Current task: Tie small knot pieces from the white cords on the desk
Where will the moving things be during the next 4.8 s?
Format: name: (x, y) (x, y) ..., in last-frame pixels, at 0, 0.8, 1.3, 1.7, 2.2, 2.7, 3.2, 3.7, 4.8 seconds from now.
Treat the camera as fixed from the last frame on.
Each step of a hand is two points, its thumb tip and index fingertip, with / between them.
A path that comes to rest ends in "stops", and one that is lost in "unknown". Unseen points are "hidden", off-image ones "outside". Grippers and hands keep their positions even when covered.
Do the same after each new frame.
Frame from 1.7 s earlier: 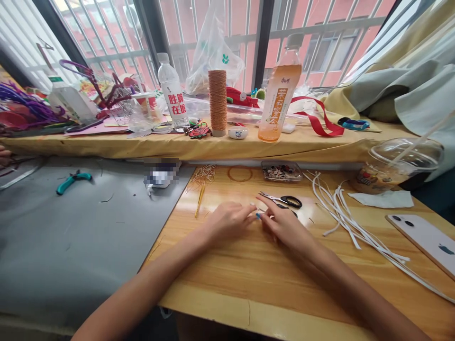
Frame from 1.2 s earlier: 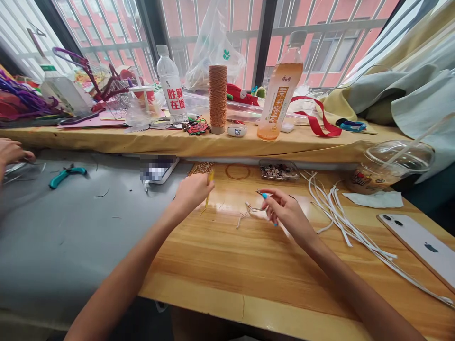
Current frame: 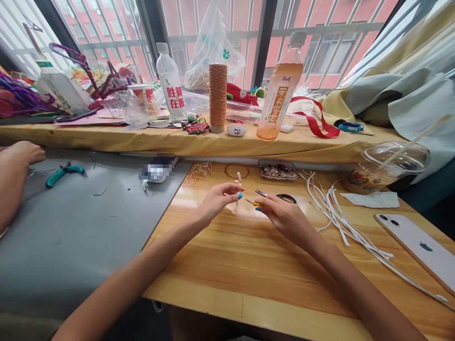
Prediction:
short knotted white cord: (239, 186) (240, 188) (247, 194) (248, 189) (261, 188) (257, 196) (242, 188) (246, 192) (240, 206)
thin yellow hook tool: (256, 205) (255, 210) (258, 210) (257, 211) (263, 216) (265, 219) (256, 207) (261, 209) (251, 216)
left hand: (243, 197)/(244, 191) (246, 199)/(245, 195) (248, 196)/(250, 205) (250, 205)/(250, 205) (253, 215)/(256, 210) (252, 212)/(255, 211) (250, 203)/(247, 201) (251, 209)/(249, 209) (241, 194)/(242, 197)
right hand: (259, 207)/(253, 203) (261, 210)/(254, 207) (267, 209)/(258, 207) (263, 208)/(257, 212) (258, 214)/(266, 225) (258, 209)/(260, 222) (264, 207)/(258, 207) (268, 208)/(263, 213) (259, 216)/(252, 217)

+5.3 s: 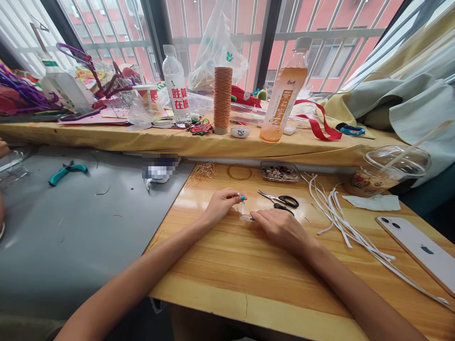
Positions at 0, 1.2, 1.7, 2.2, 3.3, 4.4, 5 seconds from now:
short knotted white cord: (243, 207) (243, 207) (243, 206) (244, 208) (247, 206) (245, 207) (252, 218)
left hand: (244, 198)/(246, 199) (245, 198)/(249, 200) (246, 198)/(248, 202) (247, 201)/(249, 204) (247, 201)/(250, 206) (245, 194)/(250, 192) (251, 214)/(250, 211)
right hand: (258, 219)/(252, 218) (258, 216)/(252, 212) (257, 216)/(251, 211) (262, 210)/(252, 211) (253, 205)/(252, 205) (265, 205)/(257, 204) (265, 209)/(257, 210)

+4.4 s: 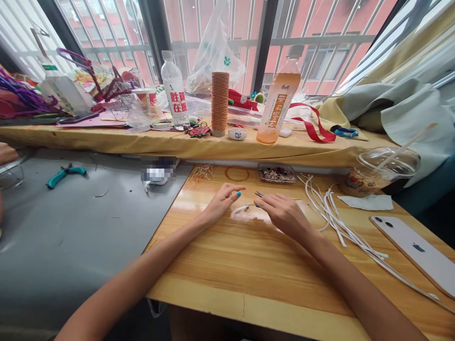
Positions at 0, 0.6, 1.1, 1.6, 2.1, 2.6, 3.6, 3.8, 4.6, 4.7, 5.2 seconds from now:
short knotted white cord: (242, 208) (249, 218) (247, 211) (247, 210) (246, 201) (239, 200) (233, 195) (234, 196) stops
thin yellow hook tool: hidden (255, 211) (261, 207) (259, 212) (264, 207) (255, 210) (250, 211) (251, 210) (250, 212) stops
left hand: (241, 195)/(247, 193) (248, 215)/(246, 212) (246, 208)/(242, 206) (245, 204)/(247, 208) (245, 205)/(249, 200) (242, 197)/(243, 202) (235, 193)/(238, 198) (235, 194)/(239, 197) (236, 194)/(239, 199) stops
right hand: (262, 206)/(254, 205) (262, 209)/(254, 211) (252, 213)/(252, 211) (256, 212)/(251, 213) (255, 208)/(257, 220) (252, 213)/(248, 208) (254, 214)/(247, 203) (251, 215)/(250, 211) (258, 216)/(250, 210) stops

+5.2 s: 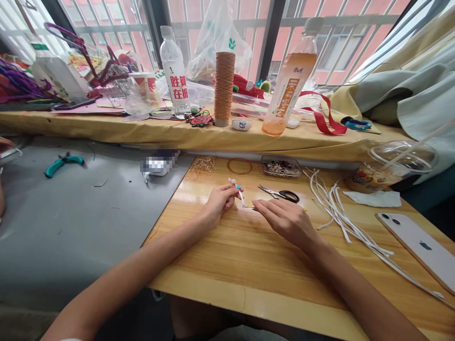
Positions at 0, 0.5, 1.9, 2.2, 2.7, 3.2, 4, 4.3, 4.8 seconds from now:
short knotted white cord: (239, 190) (243, 191) (256, 190) (258, 191) (252, 191) (245, 185) (244, 186) (245, 187) (251, 190)
thin yellow hook tool: (253, 207) (255, 208) (265, 210) (265, 211) (259, 210) (256, 202) (257, 205) stops
left hand: (241, 188)/(243, 193) (246, 189)/(249, 195) (255, 207)/(261, 201) (254, 206)/(262, 202) (252, 199)/(254, 204) (248, 193)/(248, 203) (248, 194)/(252, 197) (250, 196)/(253, 199) (252, 199)/(257, 201)
right hand: (263, 211)/(253, 205) (264, 210)/(257, 208) (263, 214)/(273, 220) (263, 215)/(272, 220) (259, 206)/(261, 219) (260, 204)/(258, 200) (261, 207)/(256, 203) (260, 208)/(257, 209) (260, 205)/(263, 217)

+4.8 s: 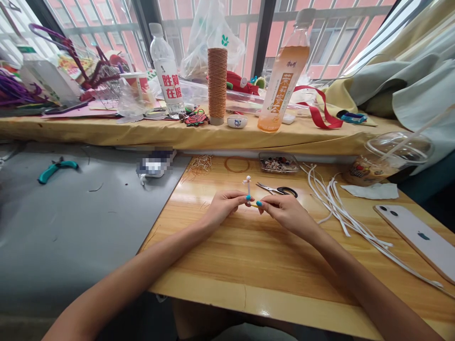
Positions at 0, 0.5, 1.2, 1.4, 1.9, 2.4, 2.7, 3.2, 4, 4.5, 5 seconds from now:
short knotted white cord: (249, 189) (253, 201) (242, 201) (246, 202) (244, 206) (239, 205) (238, 203) stops
thin yellow hook tool: (256, 205) (263, 211) (255, 200) (256, 201) (252, 207) (249, 213) (249, 211) (249, 210) (248, 208) stops
left hand: (250, 197)/(254, 198) (253, 208)/(260, 208) (238, 183)/(239, 181) (234, 182)/(235, 182) (241, 194)/(243, 196) (238, 188)/(239, 192) (237, 187)/(238, 192) (237, 186)/(238, 191) (237, 186)/(238, 192) (237, 187)/(238, 192) (239, 189)/(239, 195)
right hand: (258, 203)/(261, 214) (258, 211)/(273, 218) (263, 202)/(256, 202) (262, 203)/(254, 202) (258, 213)/(252, 216) (253, 216)/(252, 219) (252, 215)/(250, 214) (256, 212)/(255, 217) (256, 213)/(249, 212) (254, 210)/(247, 205) (255, 209)/(248, 204)

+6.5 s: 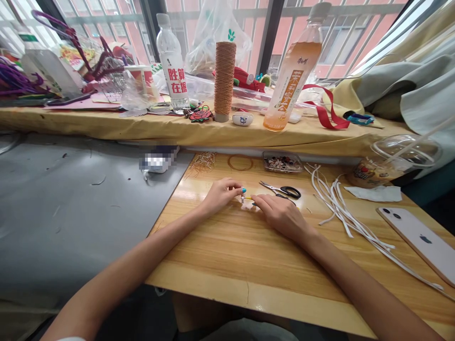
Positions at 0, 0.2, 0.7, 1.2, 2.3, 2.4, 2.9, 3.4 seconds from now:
short knotted white cord: (243, 201) (243, 201) (242, 199) (243, 201) (249, 199) (249, 199) (249, 199) (232, 202)
thin yellow hook tool: (252, 199) (253, 200) (252, 199) (252, 201) (257, 201) (258, 201) (258, 202) (273, 192)
left hand: (244, 189)/(244, 193) (244, 190)/(245, 194) (244, 189)/(245, 192) (244, 189)/(245, 192) (247, 199)/(254, 197) (248, 199)/(252, 197) (250, 199)/(251, 196) (244, 184)/(247, 189)
right hand: (260, 205)/(252, 200) (262, 204)/(254, 205) (258, 204)/(252, 201) (260, 204)/(251, 204) (257, 198)/(259, 209) (257, 198)/(261, 211) (256, 196)/(263, 208) (268, 187)/(269, 198)

